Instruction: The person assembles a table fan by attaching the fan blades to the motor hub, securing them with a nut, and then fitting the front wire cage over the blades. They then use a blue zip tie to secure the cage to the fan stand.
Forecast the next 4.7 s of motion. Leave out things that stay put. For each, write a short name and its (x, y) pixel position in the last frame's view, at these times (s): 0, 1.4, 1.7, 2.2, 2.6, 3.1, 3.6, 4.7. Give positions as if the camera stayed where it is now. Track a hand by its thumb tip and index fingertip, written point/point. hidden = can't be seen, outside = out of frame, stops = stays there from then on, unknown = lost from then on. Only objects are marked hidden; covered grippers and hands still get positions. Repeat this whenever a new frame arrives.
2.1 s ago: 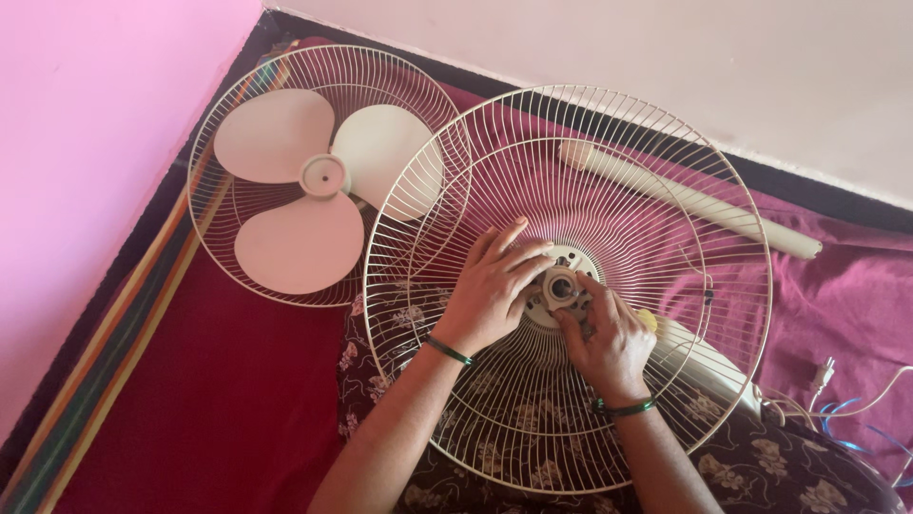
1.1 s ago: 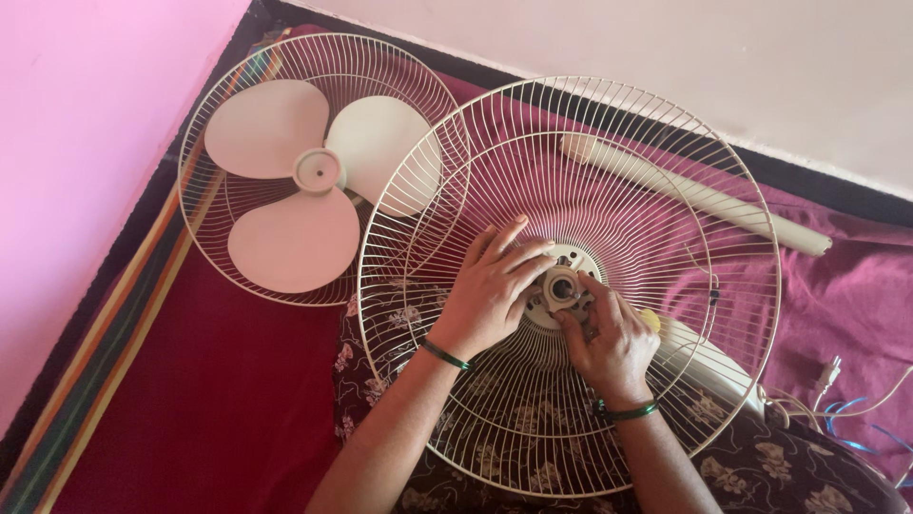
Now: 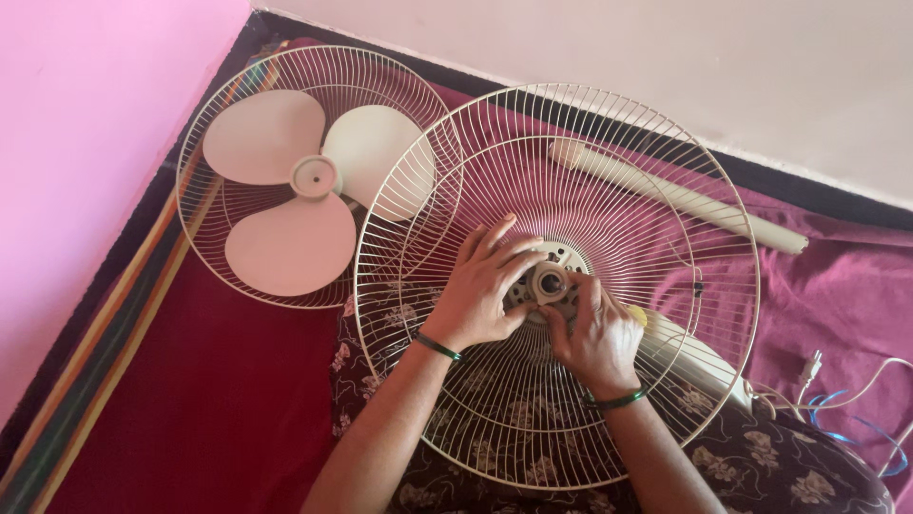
left hand: (528, 314)/(542, 255) (516, 308)/(546, 264) (512, 307)/(551, 260) (524, 300)/(547, 261) (515, 297)/(547, 262) (517, 304)/(549, 277) (519, 291)/(540, 268) (517, 283)/(539, 269)
right hand: (545, 302)/(573, 280) (564, 314)/(569, 296) (561, 321)/(568, 296) (575, 305)/(577, 295) (576, 295)/(574, 294) (568, 319)/(564, 312) (575, 314)/(567, 303) (567, 315)/(557, 305)

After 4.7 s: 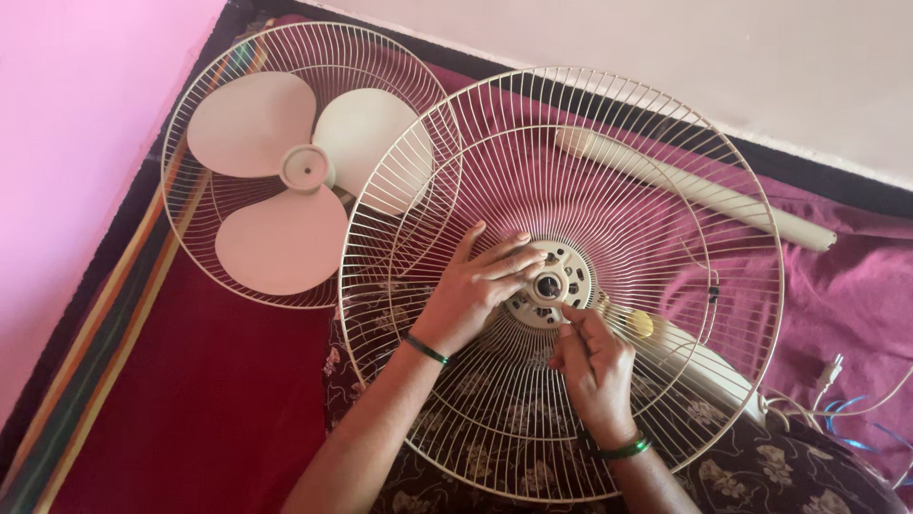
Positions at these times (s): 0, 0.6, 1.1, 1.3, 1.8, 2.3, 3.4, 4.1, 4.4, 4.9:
white three-blade fan propeller: (305, 168) (305, 168) (305, 168) (305, 168) (305, 168) (305, 168) (294, 178) outside (495, 123) (595, 175)
fan body with rear wire cage: (552, 286) (555, 295) (552, 289) (552, 287) (553, 292) (542, 305) (542, 294) (551, 302) (556, 336) (564, 309)
left hand: (517, 287)/(540, 273) (518, 296)/(535, 260) (507, 284)/(530, 267) (513, 284)/(527, 264) (512, 290)/(534, 254) (430, 223)/(431, 205) (311, 233)/(294, 204) (188, 210)/(161, 168) (404, 254)/(405, 231) (488, 277)/(502, 231)
right hand: (569, 323)/(558, 312) (577, 327)/(571, 312) (577, 324)/(567, 306) (576, 323)/(568, 307) (568, 326)/(579, 293) (534, 349)/(560, 295) (505, 368)/(505, 313) (509, 370)/(506, 313) (518, 352)/(516, 315) (647, 344)/(652, 306)

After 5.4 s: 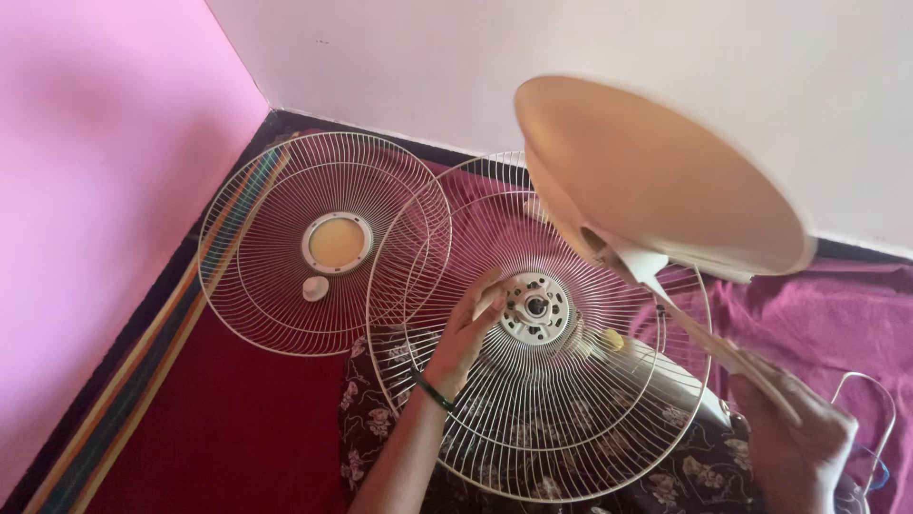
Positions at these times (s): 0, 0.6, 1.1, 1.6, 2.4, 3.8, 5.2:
white three-blade fan propeller: (632, 254) (553, 278) (541, 283) (531, 284) (556, 281) (538, 281) (538, 282)
left hand: (503, 298)/(498, 272) (511, 307)/(507, 283) (502, 303)/(497, 280) (504, 305)/(500, 281) (521, 312)/(524, 291) (507, 308)/(507, 295) (479, 279)/(486, 270)
right hand: (743, 372)/(750, 353) (666, 417)/(616, 361) (585, 442)/(578, 370) (534, 327)/(516, 261) (550, 312)/(540, 250) (528, 311)/(506, 258) (526, 316)/(513, 260)

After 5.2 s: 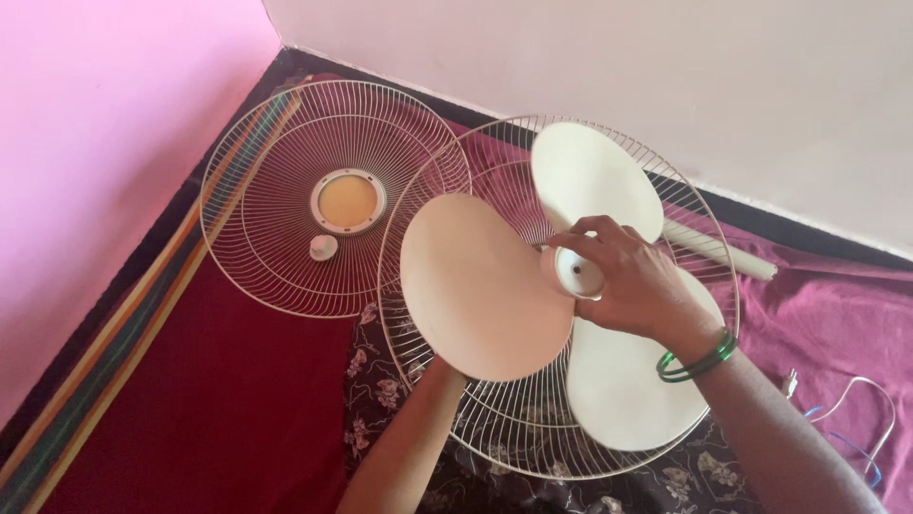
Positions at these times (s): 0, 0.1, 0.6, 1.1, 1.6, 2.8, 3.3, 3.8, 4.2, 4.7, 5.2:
left hand: (501, 258)/(506, 248) (500, 259)/(509, 252) (351, 244)/(371, 204) (557, 282)/(577, 221) (556, 273)/(586, 235) (562, 314)/(581, 244) (562, 303)/(570, 231) (571, 323)/(574, 243) (569, 322)/(561, 239) (570, 315)/(561, 233) (537, 298)/(527, 236)
right hand: (558, 304)/(551, 243) (558, 305)/(557, 239) (561, 305)/(557, 239) (557, 299)/(581, 230) (554, 294)/(583, 231) (584, 310)/(588, 247) (583, 309)/(596, 241) (719, 210)/(678, 239) (649, 203)/(606, 243) (643, 226)/(600, 267) (568, 291)/(565, 247)

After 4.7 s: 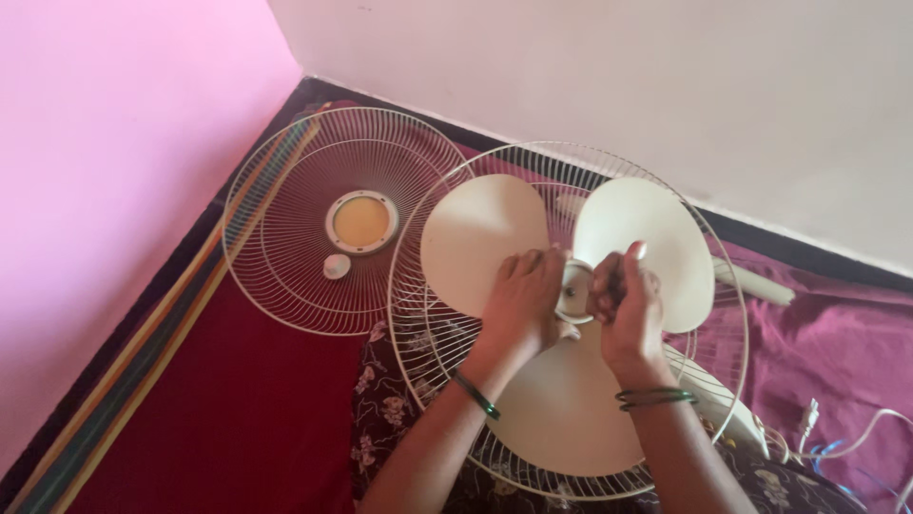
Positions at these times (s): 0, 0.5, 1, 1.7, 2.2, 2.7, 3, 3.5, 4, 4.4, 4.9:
small white blade cap nut: (337, 266) (337, 266) (348, 269) (435, 196) (572, 286) (567, 293) stops
left hand: (572, 333)/(562, 251) (538, 315)/(527, 255) (347, 270)/(350, 247) (443, 214)/(432, 184) (562, 304)/(582, 259) (568, 319)/(577, 247) (568, 321)/(567, 238) (569, 324)/(562, 241) (567, 318)/(561, 241) (573, 325)/(562, 242) (574, 322)/(563, 237)
right hand: (641, 245)/(600, 285) (569, 309)/(565, 266) (563, 316)/(560, 272) (589, 314)/(583, 261) (598, 312)/(592, 262) (583, 297)/(570, 283) (579, 298)/(569, 285) (578, 308)/(561, 291) (567, 296)/(563, 278) (578, 310)/(552, 290) (570, 303)/(561, 279)

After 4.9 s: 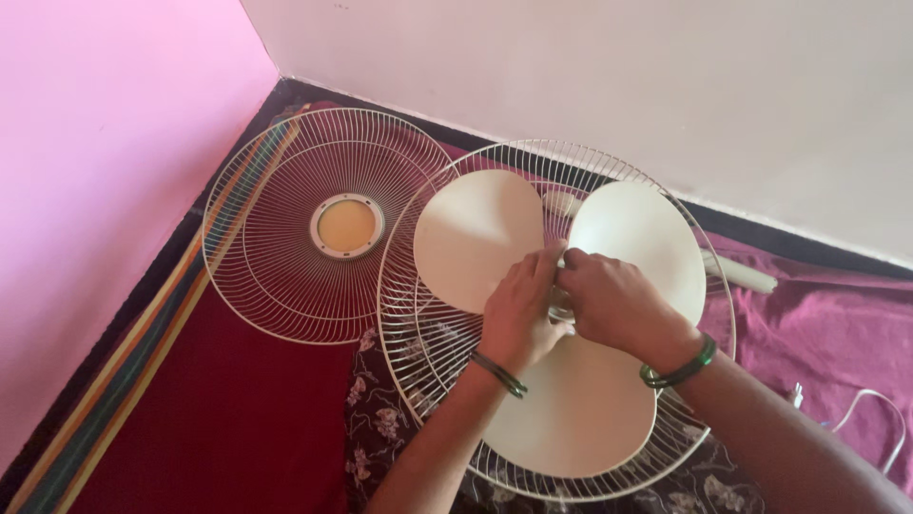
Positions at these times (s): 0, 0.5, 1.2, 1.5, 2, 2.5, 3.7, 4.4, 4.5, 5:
left hand: (573, 330)/(562, 244) (558, 323)/(555, 251) (573, 337)/(560, 260) stops
right hand: (569, 310)/(559, 286) (564, 310)/(554, 301) (571, 322)/(555, 296) (573, 318)/(561, 306) (574, 317)/(559, 296) (574, 331)/(556, 305) (578, 326)/(560, 306) (575, 323)/(557, 300) (571, 321)/(566, 293) (568, 320)/(571, 300)

